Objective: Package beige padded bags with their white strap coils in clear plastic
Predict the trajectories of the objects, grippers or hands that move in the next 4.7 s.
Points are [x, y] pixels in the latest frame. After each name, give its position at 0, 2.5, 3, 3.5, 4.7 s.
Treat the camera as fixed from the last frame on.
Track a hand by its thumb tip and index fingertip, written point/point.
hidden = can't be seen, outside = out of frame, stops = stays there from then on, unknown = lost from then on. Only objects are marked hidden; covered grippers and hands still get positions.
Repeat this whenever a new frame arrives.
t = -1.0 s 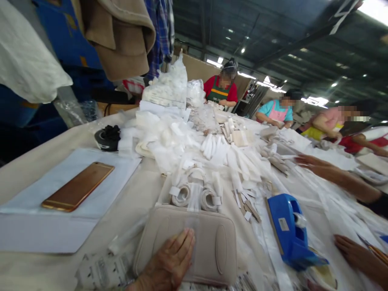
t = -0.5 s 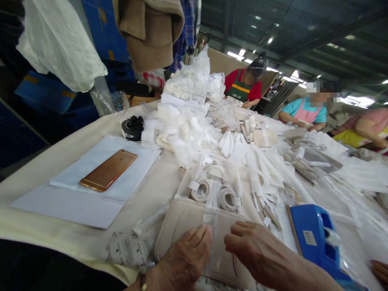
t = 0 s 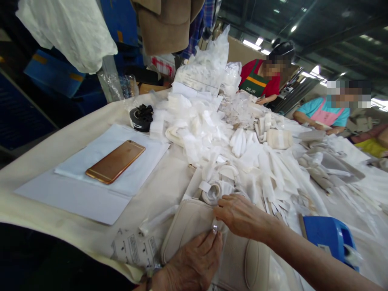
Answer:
right hand: [221, 215]/[220, 220] outside outside unknown

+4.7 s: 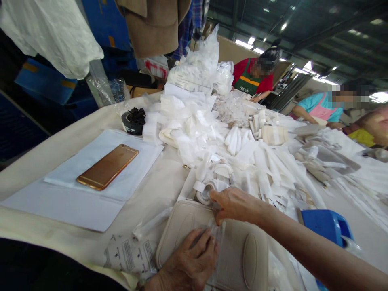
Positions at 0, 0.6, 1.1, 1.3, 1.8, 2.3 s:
beige padded bag in clear plastic: [212, 245] [215, 237] [221, 238] [219, 234] [216, 238] [214, 238]
left hand: [215, 262]/[219, 247] [209, 253]/[213, 251] [194, 228]/[197, 214] [196, 186]/[190, 179] [196, 190]/[185, 178] [173, 212]/[173, 202]
right hand: [217, 222]/[213, 202] [222, 241]/[212, 228] [256, 250]/[252, 234] [253, 241]/[257, 225] [298, 270]/[294, 258] [281, 263]/[276, 250]

